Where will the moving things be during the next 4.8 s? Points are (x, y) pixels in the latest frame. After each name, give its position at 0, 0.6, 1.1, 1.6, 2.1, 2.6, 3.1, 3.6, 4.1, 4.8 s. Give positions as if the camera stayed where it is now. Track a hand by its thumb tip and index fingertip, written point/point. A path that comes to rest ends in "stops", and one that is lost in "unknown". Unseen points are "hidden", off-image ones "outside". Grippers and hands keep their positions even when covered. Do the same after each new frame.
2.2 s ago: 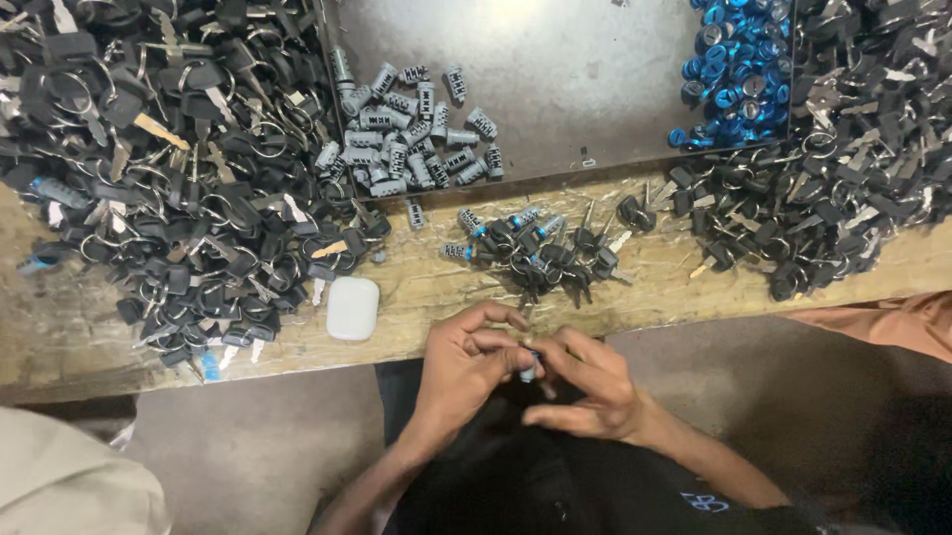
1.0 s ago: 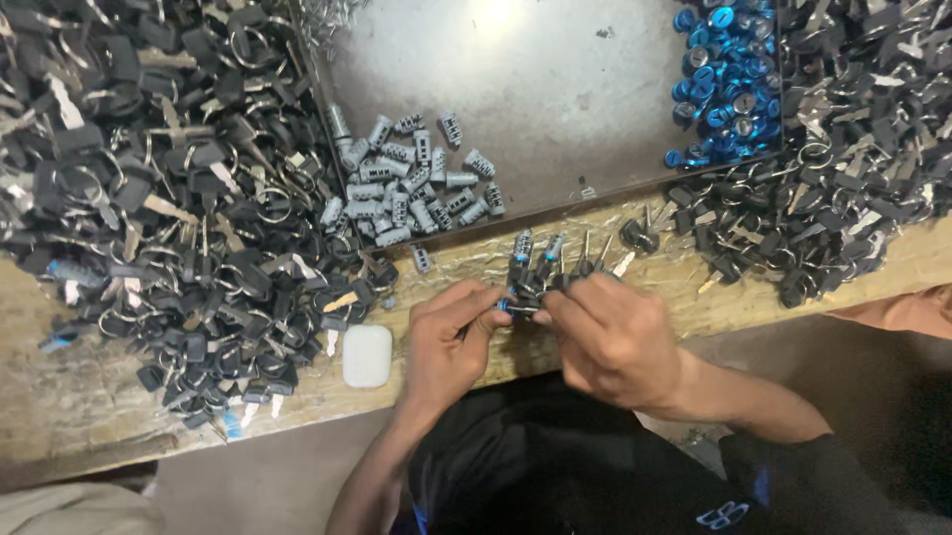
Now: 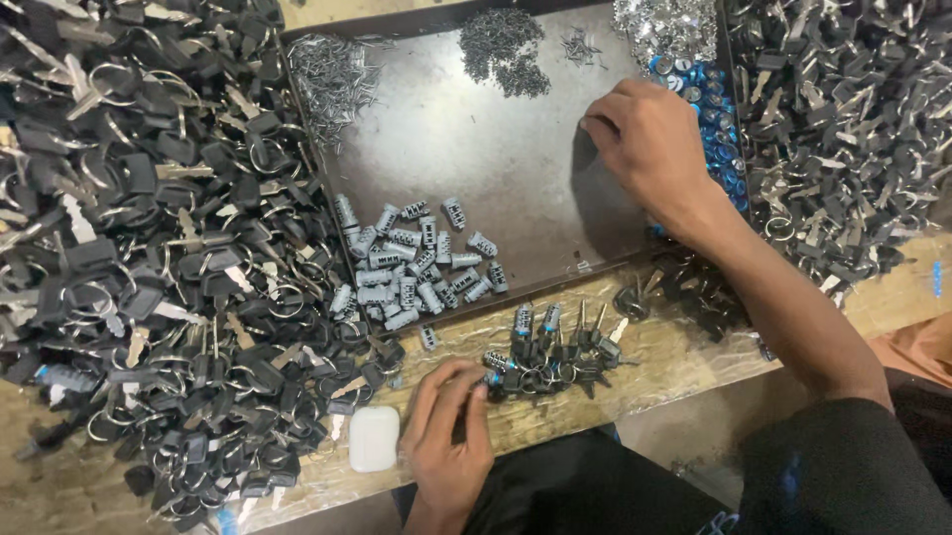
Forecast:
left hand: (477, 389)/(477, 374) (506, 382)/(514, 373) (491, 361)/(494, 354) (477, 362)/(485, 364) (530, 363)/(535, 364) (519, 362)/(514, 363) (457, 367)/(460, 364) (458, 365)/(460, 362) (521, 381)/(535, 384) (513, 389)/(524, 384)
right hand: (585, 127)/(587, 120) (544, 346)/(537, 329) (516, 123)/(504, 97) (534, 201)/(534, 200) (557, 362)/(550, 363) (533, 356)/(534, 346) (622, 84)/(611, 64) (630, 95)/(607, 81) (546, 392)/(558, 388) (539, 400)/(550, 394)

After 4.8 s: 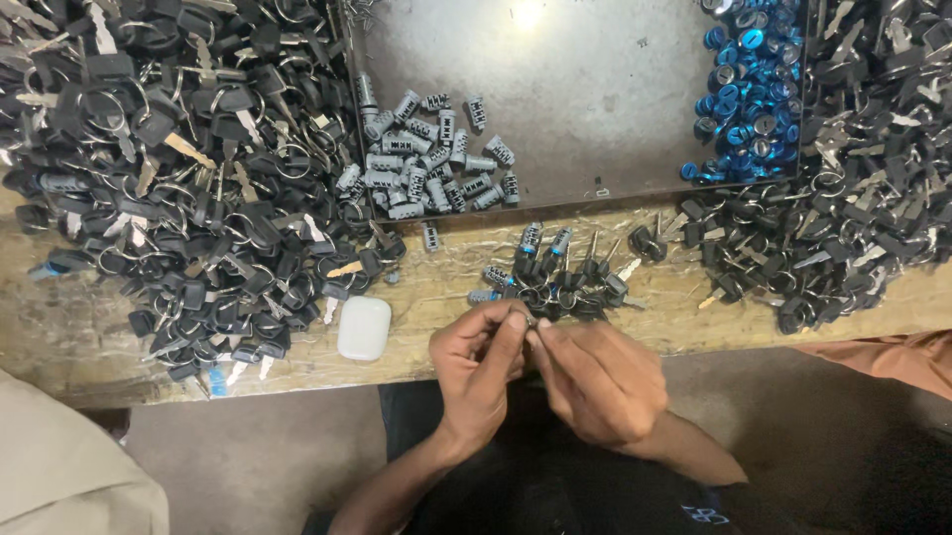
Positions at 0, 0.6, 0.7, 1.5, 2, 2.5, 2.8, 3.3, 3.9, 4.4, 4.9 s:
grey lock cylinder: hidden hidden hidden (562, 327) (538, 329) (510, 351) (454, 321) (472, 315) (543, 405) (522, 371) (469, 325)
blue lock cap: (689, 171) (689, 171) (689, 171) (689, 171) (689, 171) (689, 171) (675, 161) (655, 147) (551, 394) (523, 366) (476, 322)
black-headed keys on a ring: hidden hidden hidden hidden hidden hidden (590, 310) (590, 310) (590, 310) (590, 310) (557, 323)
left hand: (518, 324)/(530, 322) (507, 299)/(515, 301) (501, 297)/(508, 303) (529, 315)/(538, 331) (524, 329)/(513, 334) (500, 341)/(500, 334) (451, 319)/(445, 306) (470, 311)/(462, 296) (550, 395)/(541, 385) (531, 368)/(538, 352) (481, 321)/(482, 310)
right hand: (541, 332)/(553, 323) (537, 254)/(531, 240) (529, 154)/(532, 134) (565, 333)/(565, 308) (548, 341)/(553, 315) (537, 358)/(557, 331) (701, 187)/(696, 165) (663, 166)/(664, 140) (558, 396)/(556, 372) (541, 383)/(538, 361) (571, 351)/(552, 326)

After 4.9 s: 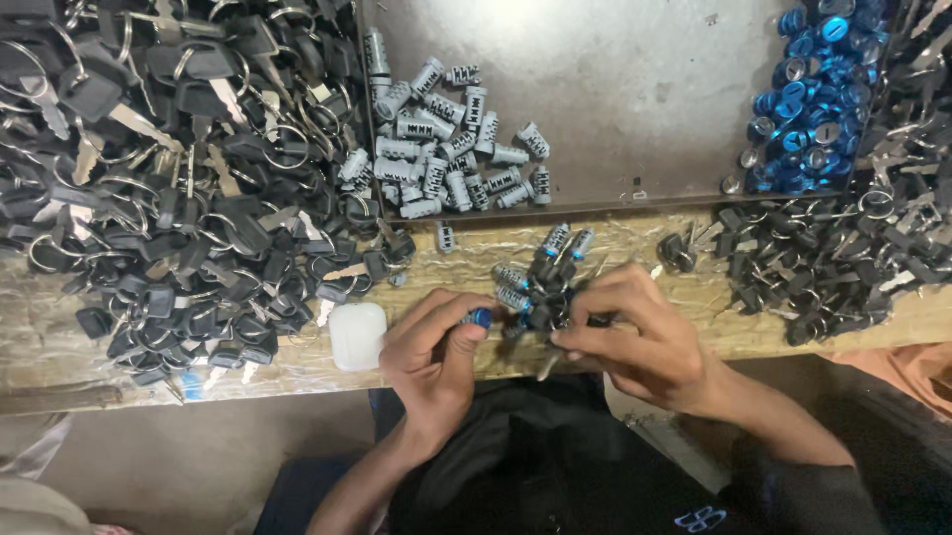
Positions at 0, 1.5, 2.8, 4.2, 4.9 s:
blue-capped lock cylinder with keys: (510, 276) (504, 257) (514, 285) hidden hidden
blue-capped lock cylinder with keys: (580, 245) (566, 246) (533, 246) hidden hidden
left hand: (487, 315)/(487, 302) (522, 342)/(539, 272) (510, 251)/(516, 272) (533, 286)/(543, 291) (515, 283)/(522, 275)
right hand: (579, 350)/(564, 325) (587, 309)/(602, 275) (642, 257)/(664, 228) (689, 50)/(694, 34) (594, 199)/(590, 174)

